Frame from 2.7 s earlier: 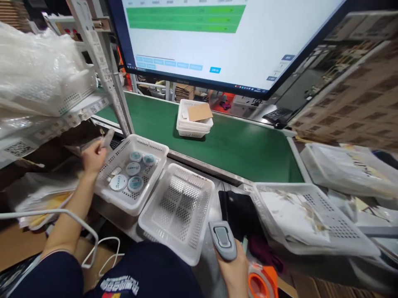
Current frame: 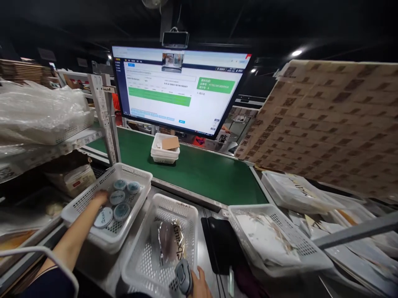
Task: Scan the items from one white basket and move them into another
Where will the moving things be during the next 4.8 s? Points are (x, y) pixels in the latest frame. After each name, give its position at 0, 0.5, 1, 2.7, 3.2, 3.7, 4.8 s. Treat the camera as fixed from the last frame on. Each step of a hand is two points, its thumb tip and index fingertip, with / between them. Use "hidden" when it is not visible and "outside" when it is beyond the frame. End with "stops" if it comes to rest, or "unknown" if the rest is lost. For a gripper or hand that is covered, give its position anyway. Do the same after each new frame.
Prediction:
grey handheld barcode scanner: (183, 276) (179, 243) (174, 268) (164, 242) (183, 239) (174, 233) (175, 240)
white paper label slip: hidden (145, 197) (156, 249) hidden hidden hidden hidden
round blue-lidded tub: (117, 198) (117, 198) (117, 198) (135, 186) (167, 217) stops
right hand: (194, 295)/(187, 270) (175, 254)/(178, 245) (182, 286)/(179, 277) (173, 256)/(169, 245) (187, 250)/(186, 242) (179, 248)/(177, 239) (183, 254)/(179, 246)

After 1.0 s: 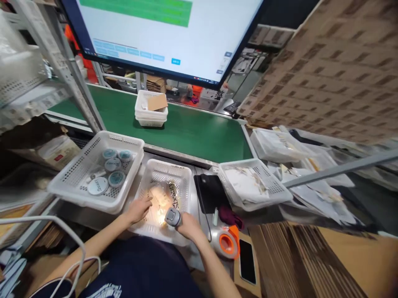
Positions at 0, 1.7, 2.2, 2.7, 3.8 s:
grey handheld barcode scanner: (173, 218) (162, 203) (180, 197) (171, 194) (173, 199)
round blue-lidded tub: (113, 165) (126, 155) (164, 182) stops
left hand: (146, 205)/(151, 207) (119, 151)/(121, 152) (136, 152)/(135, 149) unknown
right hand: (180, 229)/(177, 223) (172, 212)/(167, 204) (184, 206)/(183, 200) (177, 205)/(175, 198) (181, 209)/(177, 203)

